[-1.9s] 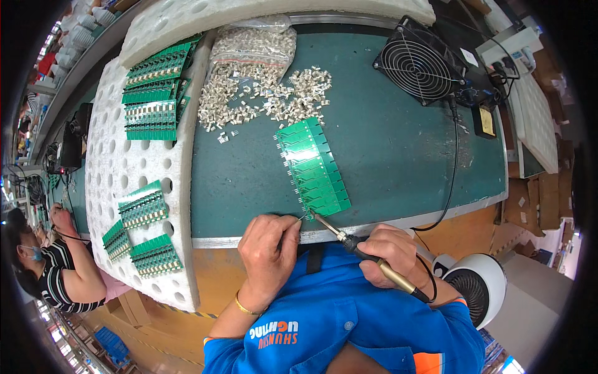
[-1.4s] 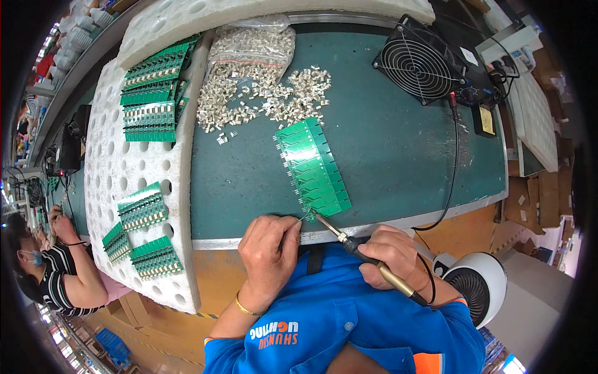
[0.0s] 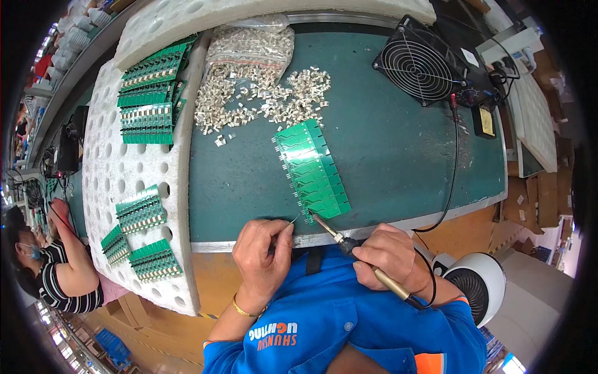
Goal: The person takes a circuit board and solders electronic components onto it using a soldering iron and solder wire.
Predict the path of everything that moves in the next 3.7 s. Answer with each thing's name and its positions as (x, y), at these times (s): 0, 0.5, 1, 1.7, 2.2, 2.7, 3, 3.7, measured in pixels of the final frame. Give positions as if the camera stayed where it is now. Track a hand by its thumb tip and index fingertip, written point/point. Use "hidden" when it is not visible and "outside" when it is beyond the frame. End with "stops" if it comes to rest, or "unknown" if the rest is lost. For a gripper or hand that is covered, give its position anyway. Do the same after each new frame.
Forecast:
soldering iron: (361, 256) (366, 256) (373, 249) (377, 253) (375, 251) (373, 250) (373, 249) (370, 256)
solder wire: (292, 222) (292, 221) (293, 222) (299, 232) stops
left hand: (287, 226)/(284, 227) (288, 226)/(284, 228) (290, 229)/(278, 236) (293, 238)/(286, 242) (292, 235)/(287, 241) (291, 236)/(288, 240) (292, 234)/(288, 240) (296, 237)/(292, 244)
right hand: (352, 260)/(358, 251) (355, 259)/(361, 249) (365, 253)/(371, 241) (368, 255)/(374, 246) (365, 253)/(371, 244) (364, 251)/(369, 243) (364, 251)/(369, 242) (360, 256)/(366, 249)

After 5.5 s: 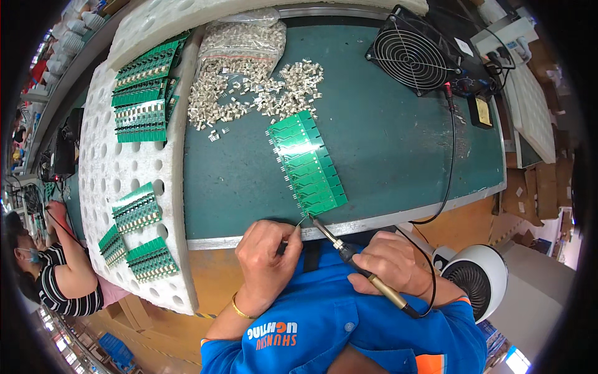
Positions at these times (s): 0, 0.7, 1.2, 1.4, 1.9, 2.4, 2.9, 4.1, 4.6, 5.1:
green circuit board panel: (306, 163) (306, 163) (306, 163) (306, 163) (303, 165) (294, 165) (283, 172) (266, 165) (271, 169) (271, 168)
soldering iron: (357, 263) (362, 259) (366, 255) (362, 236) (350, 207) (373, 225) (378, 255) (376, 261) (372, 259) (369, 259)
solder wire: (299, 223) (292, 222) (286, 220) (267, 211) (279, 194) hidden hidden hidden hidden hidden
left hand: (295, 230)/(291, 236) (287, 229)/(281, 235) (281, 228)/(274, 232) (267, 220)/(261, 222) (283, 194)/(284, 190) (291, 187)/(291, 199) (276, 194)/(280, 201) (264, 202)/(269, 196) (263, 201)/(272, 199) (268, 202)/(274, 197)
right hand: (345, 273)/(358, 256) (351, 266)/(361, 253) (356, 266)/(365, 251) (347, 265)/(357, 243) (335, 232)/(341, 214) (365, 255)/(367, 230) (382, 275)/(371, 260) (369, 267)/(367, 274) (367, 267)/(365, 271) (365, 270)/(361, 269)

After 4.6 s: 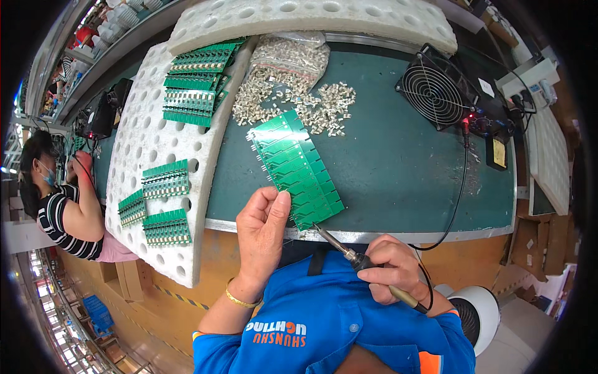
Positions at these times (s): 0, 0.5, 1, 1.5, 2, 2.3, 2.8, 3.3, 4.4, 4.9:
green circuit board panel: (296, 169) (296, 169) (307, 173) (316, 172) (303, 167) (303, 167) (305, 170) (300, 167) hidden (306, 166)
soldering iron: (368, 268) (365, 267) (388, 216) (362, 180) (352, 172) (350, 171) (351, 175) (384, 221) (373, 252) (392, 248)
left hand: (283, 196)/(291, 196) (287, 197)/(293, 195) (293, 192)/(301, 195) (305, 204)/(311, 201) (285, 202)/(297, 193) (285, 202)/(298, 192) (281, 197)/(298, 189) (274, 197)/(288, 189) unknown
right hand: (362, 276)/(359, 276) (360, 279)/(356, 274) (369, 241)/(376, 222) (337, 201)/(352, 182) (325, 196)/(340, 176) (324, 194)/(339, 174) (324, 198)/(341, 178) (373, 247)/(376, 225) (372, 262)/(362, 255) (390, 261)/(382, 253)

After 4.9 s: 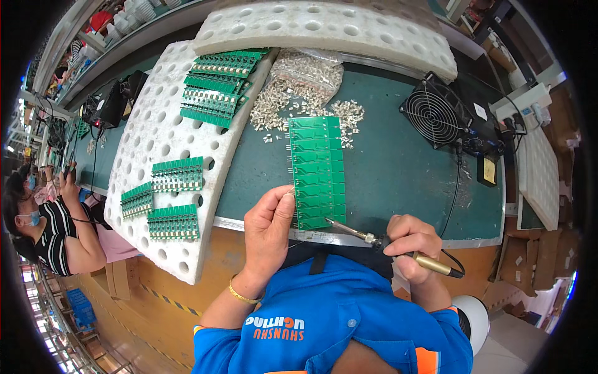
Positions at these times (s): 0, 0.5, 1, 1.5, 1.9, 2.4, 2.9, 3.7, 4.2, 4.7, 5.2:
green circuit board panel: (319, 172) (328, 174) (337, 176) (336, 176) (335, 175) (337, 174) (336, 173) (339, 174) (363, 172) (364, 155) (328, 107)
soldering iron: (393, 248) (389, 196) (384, 185) (381, 187) (380, 187) (380, 187) (380, 185) (385, 185) (414, 185) (418, 171) (406, 165)
left hand: (291, 197)/(302, 191) (298, 196)/(309, 190) (308, 197)/(320, 192) unknown
right hand: (391, 261)/(385, 252) (378, 215)/(381, 201) (356, 198)/(377, 182) (356, 198)/(375, 184) (355, 196)/(374, 184) (357, 195)/(374, 187) (357, 195)/(375, 185) (360, 195)/(380, 183) (383, 197)/(411, 184) (385, 182)/(415, 169) (387, 179)/(404, 162)

